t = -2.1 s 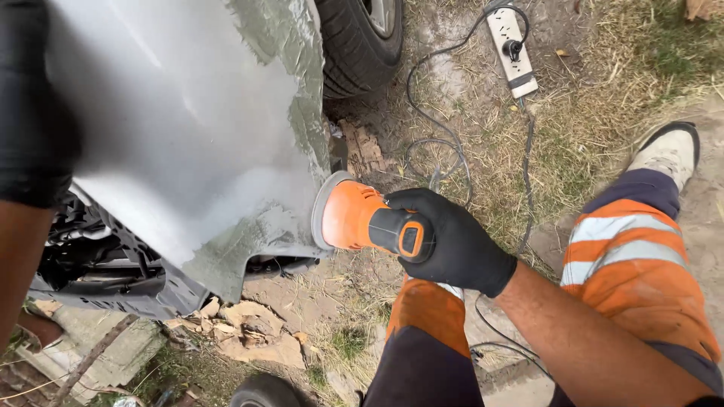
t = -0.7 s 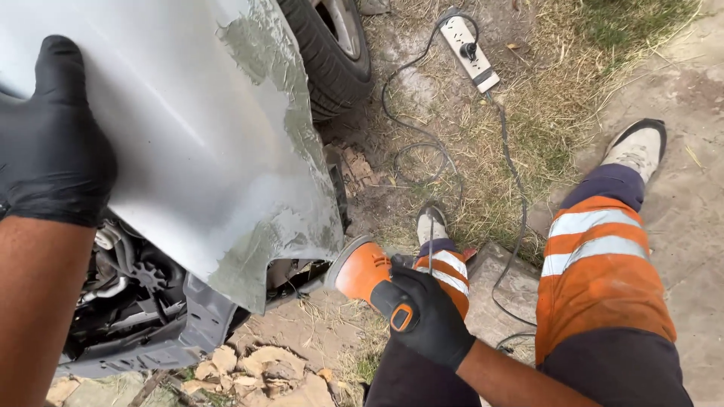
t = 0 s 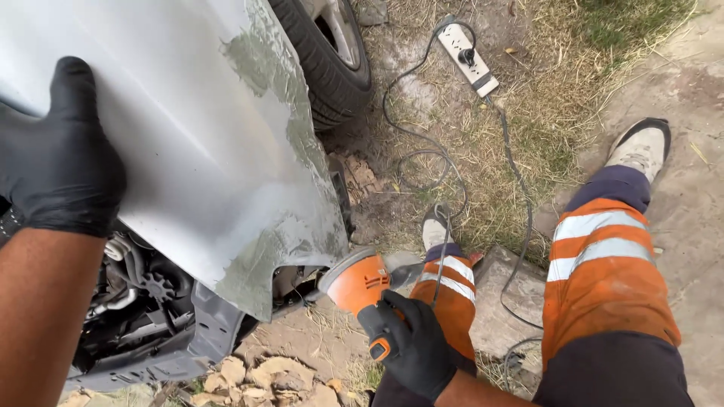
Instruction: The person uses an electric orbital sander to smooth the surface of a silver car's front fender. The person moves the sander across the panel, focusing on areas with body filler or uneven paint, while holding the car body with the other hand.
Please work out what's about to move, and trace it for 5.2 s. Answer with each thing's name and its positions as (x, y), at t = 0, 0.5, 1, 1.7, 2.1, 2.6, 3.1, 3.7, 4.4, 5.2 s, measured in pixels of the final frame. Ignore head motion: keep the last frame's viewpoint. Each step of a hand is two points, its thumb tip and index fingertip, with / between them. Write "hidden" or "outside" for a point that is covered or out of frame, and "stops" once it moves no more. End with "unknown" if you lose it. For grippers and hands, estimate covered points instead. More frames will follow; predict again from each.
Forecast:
orange and black orbital sander: (364, 297) (364, 296) (370, 259) (371, 278) (354, 285) (359, 280) (359, 274) (383, 282) (374, 237) (364, 190)
left hand: (70, 58)/(45, 64) (70, 57)/(71, 88) (71, 57)/(84, 38) (61, 51)/(93, 38) (69, 61)/(72, 42) (61, 64)/(66, 42) (58, 53)/(73, 41) (71, 58)/(110, 83) (67, 69)/(77, 61) (61, 71)/(66, 58)
right hand: (381, 331)/(378, 305) (370, 336)/(375, 309) (399, 280)/(388, 250) (391, 308)/(389, 277) (378, 325)/(377, 285) (385, 319)/(383, 279) (387, 310)/(385, 271) (402, 315)/(401, 270) (407, 264)/(396, 216) (403, 219)/(386, 168)

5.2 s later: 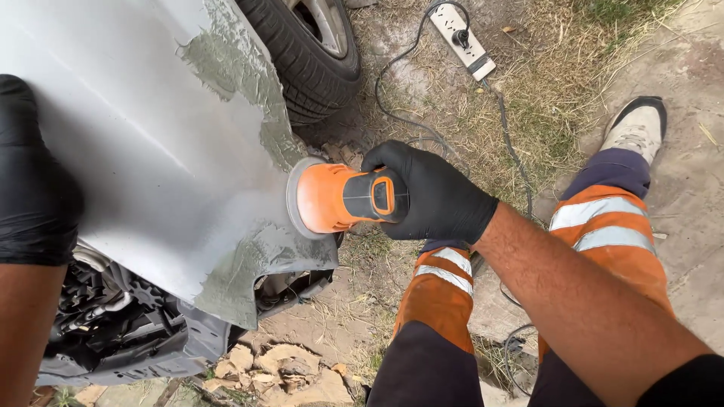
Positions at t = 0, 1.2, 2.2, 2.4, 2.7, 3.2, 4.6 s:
orange and black orbital sander: (343, 198) (359, 248) (345, 191) (361, 244) (363, 243) (356, 210) (341, 169)
left hand: (11, 89)/(19, 72) (14, 83)/(20, 68) (16, 97)/(24, 91) (15, 98)/(19, 87) (6, 117)/(11, 109) outside/(14, 140) (26, 105)/outside
right hand: (385, 226)/(365, 174) (397, 276)/(380, 232) (379, 201)/(387, 145) (376, 278)/(396, 213) (377, 277)/(397, 223) (374, 242)/(391, 182) (361, 193)/(379, 140)

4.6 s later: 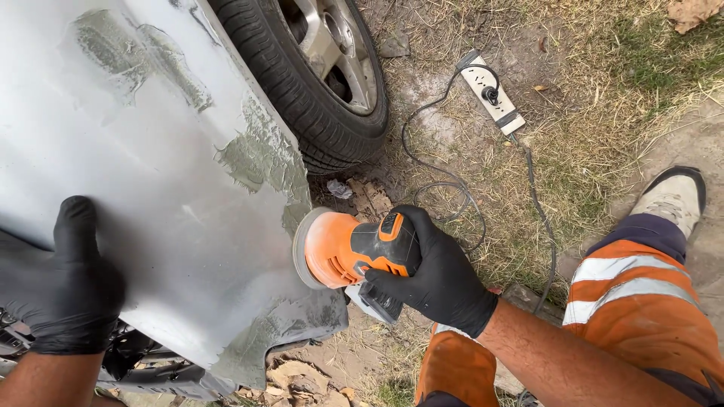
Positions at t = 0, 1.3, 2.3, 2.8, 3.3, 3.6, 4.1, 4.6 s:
orange and black orbital sander: (351, 249) (360, 273) (342, 272) (370, 259) (334, 254) (340, 240) (308, 137) (296, 146)
left hand: (79, 195)/(32, 188) (82, 201)/outside (115, 208)/(82, 225) (100, 210)/outside (133, 193)/(110, 221) (123, 257)/(114, 276) (136, 277)/(139, 279) (136, 273)/(117, 283)
right hand: (367, 276)/(389, 221) (372, 307)/(394, 244) (357, 281)/(374, 222) (404, 292)/(402, 236) (384, 269)/(356, 232) (390, 245)/(348, 219) (346, 156)/(301, 87) (344, 141)/(270, 99)

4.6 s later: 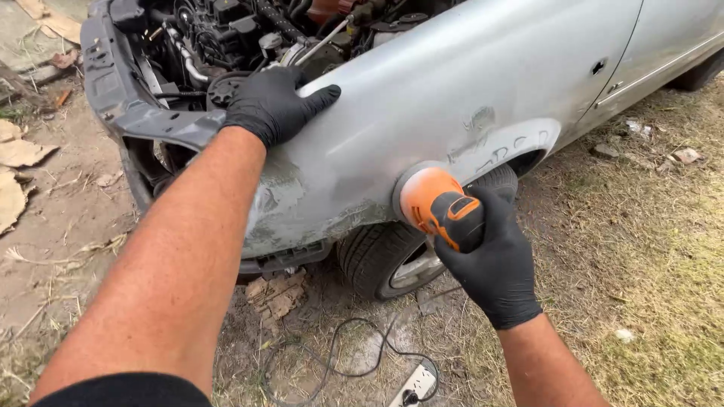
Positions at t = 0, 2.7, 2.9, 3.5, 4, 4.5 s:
orange and black orbital sander: (438, 206) (449, 213) (454, 218) (435, 207) (431, 212) (419, 218)
left hand: (336, 88)/(306, 70) outside (215, 268)/(213, 249) (258, 83)/(233, 102) (256, 89)/(244, 104) (257, 86)/(236, 120)
right hand: (441, 238)/(472, 191) (443, 232)/(477, 196) (446, 236)/(484, 188) (435, 230)/(469, 167) (434, 236)/(466, 171) (418, 246)/(450, 178)

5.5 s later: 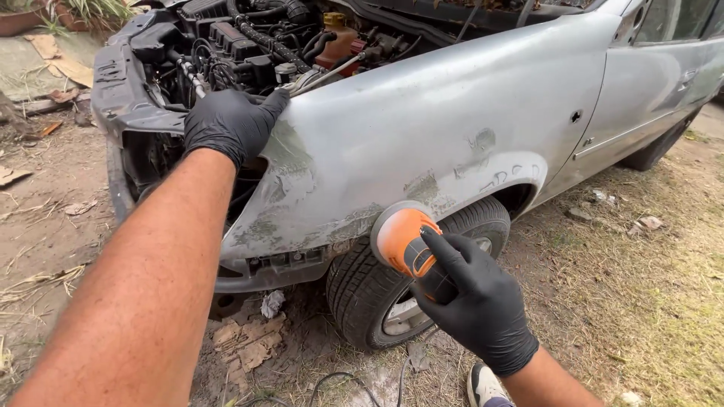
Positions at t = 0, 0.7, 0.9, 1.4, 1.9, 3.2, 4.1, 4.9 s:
orange and black orbital sander: (412, 246) (440, 229) (449, 229) (438, 231) (443, 232) (428, 238) (447, 227) (449, 232)
right hand: (422, 278)/(436, 223) (439, 257)/(464, 195) (448, 253)/(481, 194) (436, 259)/(464, 198) (445, 261)/(473, 196) (430, 262)/(450, 194) (443, 252)/(469, 192) (445, 262)/(465, 201)

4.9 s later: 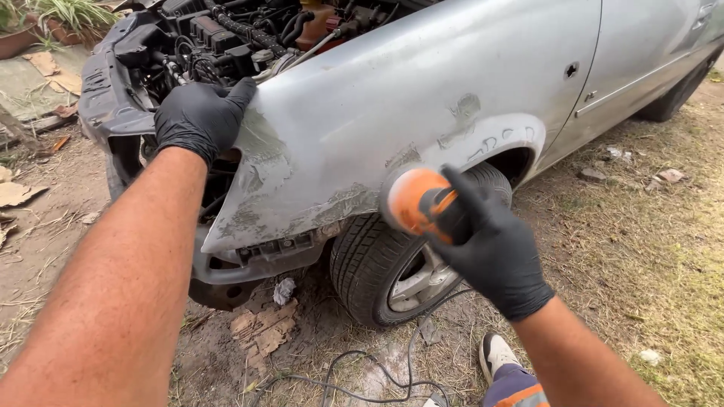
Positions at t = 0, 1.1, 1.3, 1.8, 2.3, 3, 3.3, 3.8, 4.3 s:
orange and black orbital sander: (427, 203) (451, 193) (408, 221) (391, 241) (405, 232) (380, 242) (411, 234) (444, 200) (386, 245)
right hand: (425, 234)/(439, 171) (450, 219)/(477, 158) (415, 254)/(429, 197) (397, 280)/(398, 239) (416, 272)/(412, 234) (383, 278)/(372, 245) (423, 270)/(419, 240) (442, 236)/(458, 170) (377, 287)/(384, 255)

